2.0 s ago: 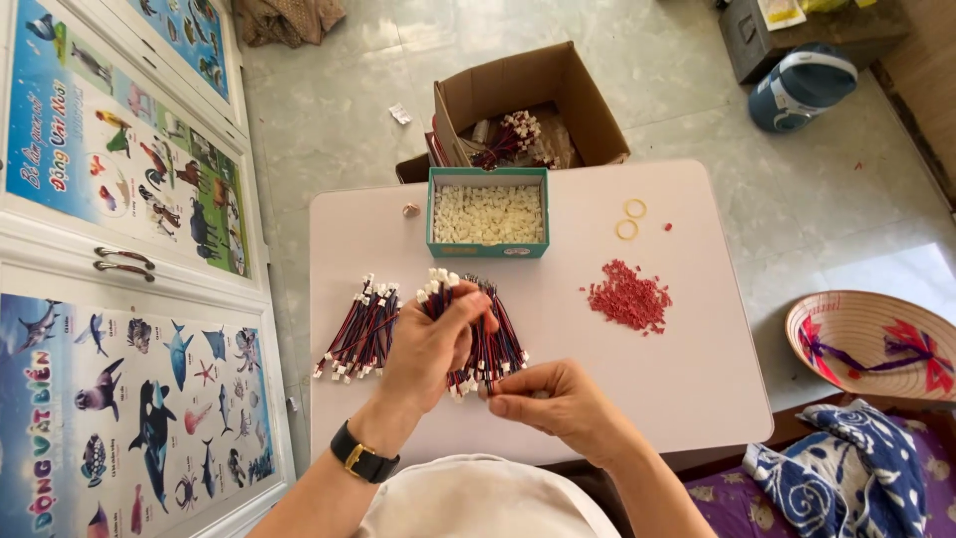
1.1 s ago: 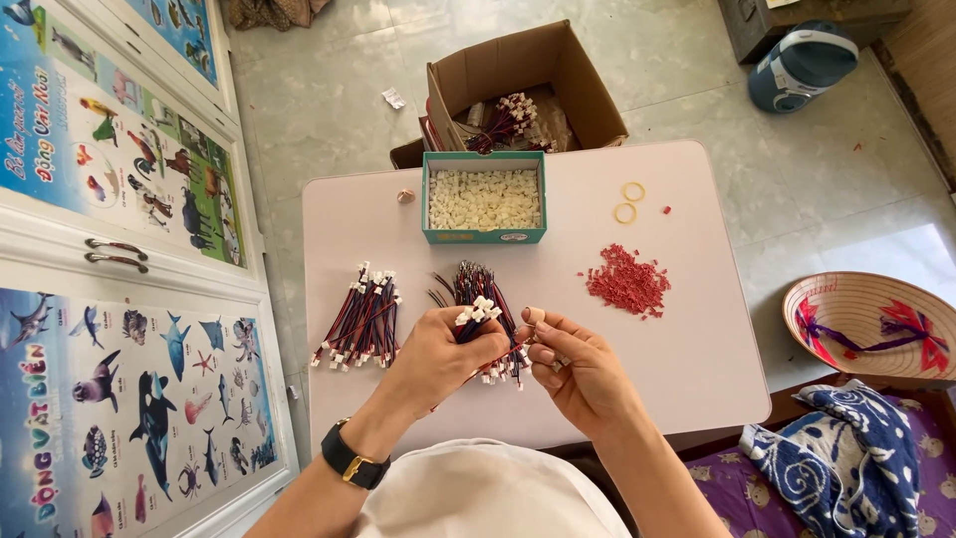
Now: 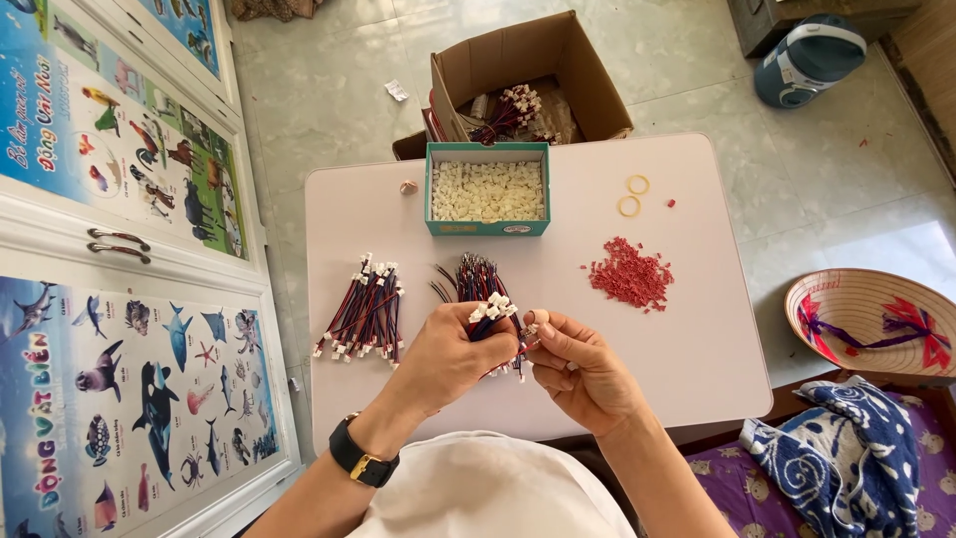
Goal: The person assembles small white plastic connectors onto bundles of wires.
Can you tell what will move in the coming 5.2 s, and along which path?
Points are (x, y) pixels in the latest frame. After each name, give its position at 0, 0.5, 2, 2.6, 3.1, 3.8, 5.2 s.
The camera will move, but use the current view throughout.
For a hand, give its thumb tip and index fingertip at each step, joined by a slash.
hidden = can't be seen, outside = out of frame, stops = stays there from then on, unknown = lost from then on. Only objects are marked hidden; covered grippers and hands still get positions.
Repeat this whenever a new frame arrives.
bundle of red and black wires with white connectors: (490, 320) (491, 319) (483, 313) (476, 326) (483, 335) (471, 312) (489, 317)
red and black wire lead: hidden hidden hidden (519, 342) (521, 318) (500, 349) (526, 340)
left hand: (510, 342)/(504, 355) (509, 343)/(497, 355) (513, 335)/(499, 340) (505, 347)/(494, 349) (512, 359)/(508, 362) (513, 325)/(518, 323) (516, 344)/(507, 353)
right hand: (547, 326)/(531, 322) (539, 330)/(527, 322) (532, 327)/(520, 320) (529, 373)/(532, 388) (510, 376)/(532, 389) (542, 317)/(529, 323) (550, 323)/(532, 323)

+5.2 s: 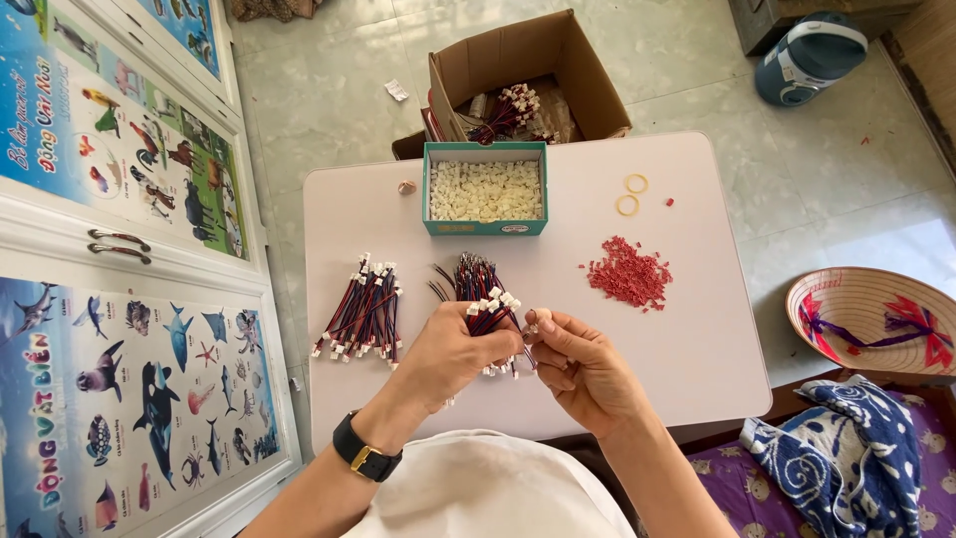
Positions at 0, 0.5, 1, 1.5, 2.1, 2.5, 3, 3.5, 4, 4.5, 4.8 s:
bundle of red and black wires with white connectors: (488, 315) (492, 310) (495, 280) (475, 266) (458, 266) (474, 273) (476, 276) (467, 283) (487, 314) (457, 269) (482, 288)
red and black wire lead: (526, 338) (525, 334) (522, 305) (518, 298) (513, 303) (516, 302) (517, 304) hidden hidden hidden hidden
red and black wire lead: hidden hidden hidden hidden hidden hidden hidden hidden (529, 305) (500, 297) (522, 307)
left hand: (515, 342)/(506, 351) (515, 339)/(532, 329) (517, 307)/(509, 315) (514, 280)/(512, 293) (494, 282)/(500, 283) (512, 292)/(501, 307) (512, 293)/(502, 303) (488, 274)/(494, 290) (522, 335)/(515, 337) (494, 273)/(493, 280) (522, 308)/(522, 314)
right hand: (550, 321)/(532, 322) (546, 325)/(524, 315) (536, 298)/(522, 290) (541, 283)/(525, 275) (538, 287)/(527, 277) (541, 286)/(528, 276) (539, 288)/(528, 281) (536, 351)/(540, 352) (535, 354)/(539, 352) (498, 364)/(507, 360) (550, 282)/(537, 293)

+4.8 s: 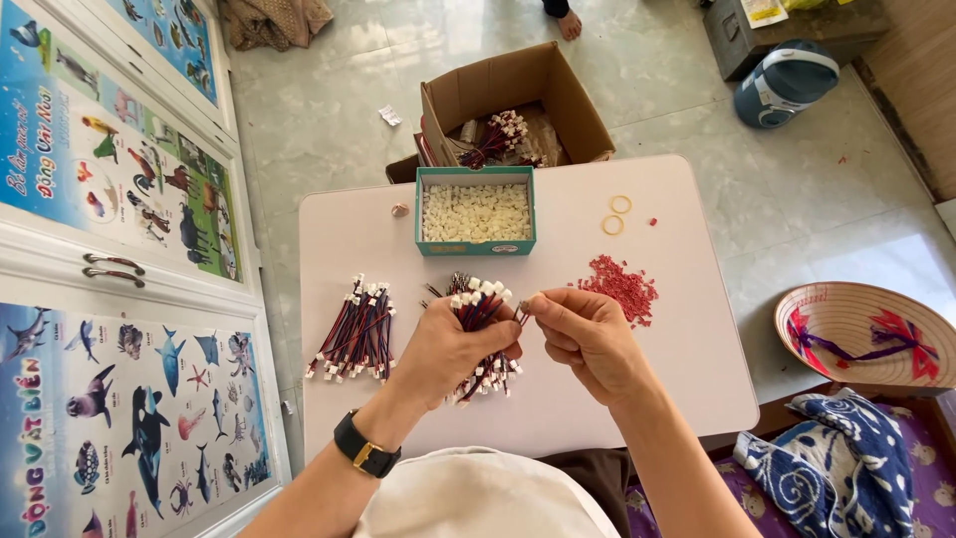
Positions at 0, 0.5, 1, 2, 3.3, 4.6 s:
bundle of red and black wires with white connectors: (476, 306) (471, 305) (479, 313) (482, 316) (497, 318) (491, 323)
left hand: (516, 325)/(515, 331) (513, 320)/(514, 328) (512, 327)/(513, 338) (507, 334)/(506, 347) (514, 339)/(504, 350) (508, 344)/(489, 343)
right hand: (543, 300)/(530, 310) (538, 305)/(525, 310) (531, 310)/(520, 315) (554, 319)/(523, 306) (538, 320)/(529, 332) (531, 320)/(527, 335)

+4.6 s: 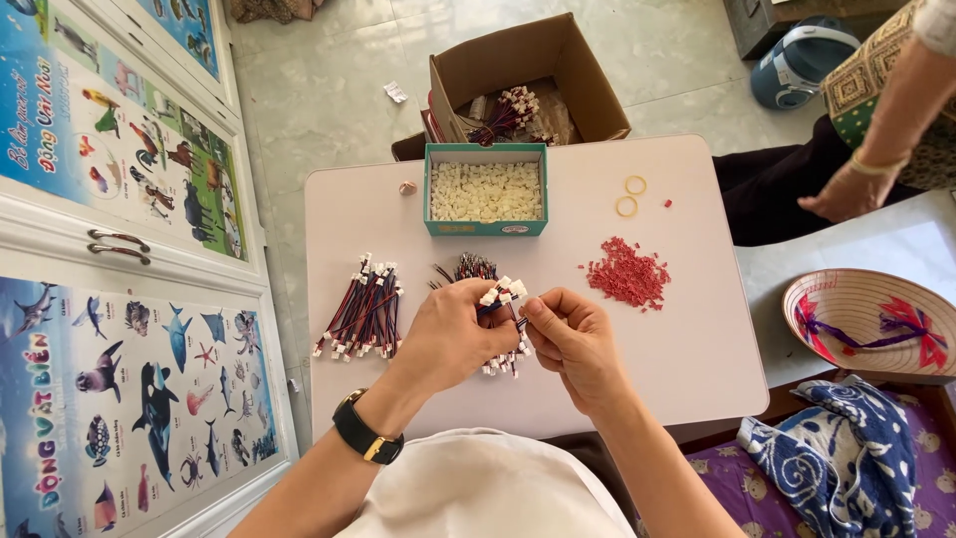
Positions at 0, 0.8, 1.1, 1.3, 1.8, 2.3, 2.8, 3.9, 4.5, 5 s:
bundle of red and black wires with white connectors: (497, 305) (465, 297) (482, 308) (490, 310) (455, 275) (482, 306) (485, 308) (465, 315) (485, 322) (491, 314)
red and black wire lead: hidden (511, 317) (540, 296) (525, 286) (490, 316) (524, 321) (526, 326) (504, 327) (522, 330) (522, 331)
left hand: (514, 326)/(494, 325) (493, 300)/(481, 320) (507, 313)/(497, 333) (519, 322)/(518, 327) (489, 272)/(498, 280) (522, 314)/(523, 321) (516, 321)/(518, 327) (493, 332)/(496, 336) (507, 340)/(504, 349) (509, 335)/(506, 343)
right hand: (537, 303)/(533, 318) (518, 341)/(523, 334) (537, 328)/(541, 337) (518, 337)/(529, 342) (491, 367)/(494, 365) (545, 287)/(532, 298) (543, 299)/(529, 310) (525, 308)/(508, 314) (546, 306)/(532, 309) (541, 320)/(524, 311)

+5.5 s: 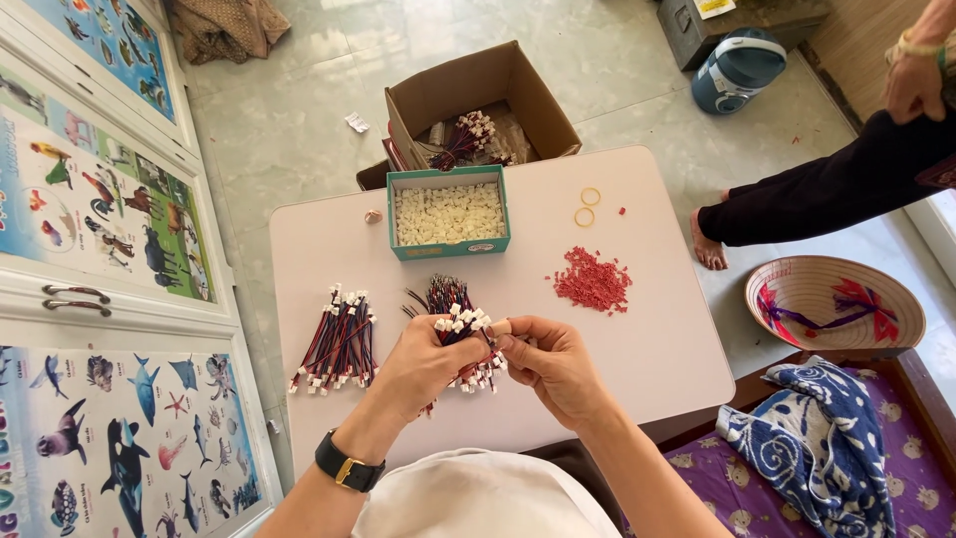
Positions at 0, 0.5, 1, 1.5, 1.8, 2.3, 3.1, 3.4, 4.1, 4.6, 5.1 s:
bundle of red and black wires with white connectors: (460, 329) (462, 338) (455, 326) (455, 336) (434, 326) (452, 333) (426, 308) (444, 322) (450, 324) (448, 337) (447, 334)
red and black wire lead: hidden hidden hidden hidden hidden (493, 343) (471, 346) (480, 336) (489, 335) stops
left hand: (482, 348)/(478, 359) (486, 340)/(481, 334) (481, 340)/(470, 347) (488, 347)/(483, 344) (459, 319)/(459, 338) (481, 337)/(473, 349) (457, 308)/(458, 321) (478, 325)/(480, 330) (482, 329)/(478, 340) (477, 347)/(479, 349) (472, 348)/(471, 358)
right hand: (505, 339)/(494, 335) (510, 333)/(500, 330) (512, 334)/(502, 327) (497, 337)/(487, 332) (523, 344)/(526, 349) (502, 366)/(509, 364) (485, 386)/(482, 385) (506, 328)/(495, 335) (520, 322)/(496, 311) (501, 327)/(481, 322) (509, 327)/(496, 325)

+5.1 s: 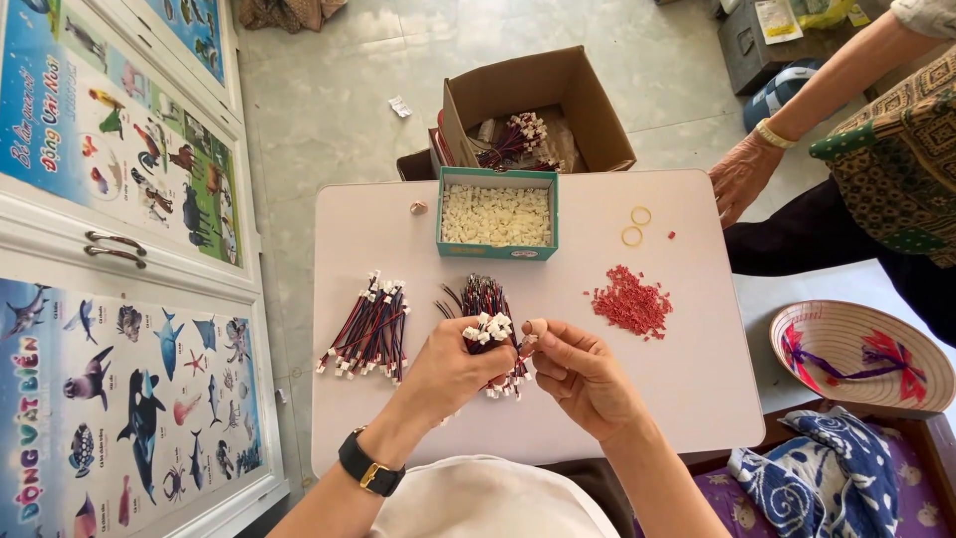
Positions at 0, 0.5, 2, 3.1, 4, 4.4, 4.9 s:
bundle of red and black wires with white connectors: (485, 335) (490, 337) (487, 338) (468, 331) (466, 331) (492, 378) (513, 379)
red and black wire lead: hidden hidden hidden (519, 338) (514, 307) (525, 403) (545, 403)
left hand: (509, 353)/(507, 363) (512, 357)/(509, 363) (511, 349)/(497, 353) (494, 333)/(492, 346) (499, 325)/(498, 331) (538, 376)/(537, 383) (547, 389)/(549, 403)
right hand: (547, 337)/(533, 333) (541, 342)/(529, 331) (544, 345)/(536, 333) (523, 371)/(536, 370) (523, 366)/(527, 361) (555, 360)/(539, 363) (563, 356)/(548, 361)

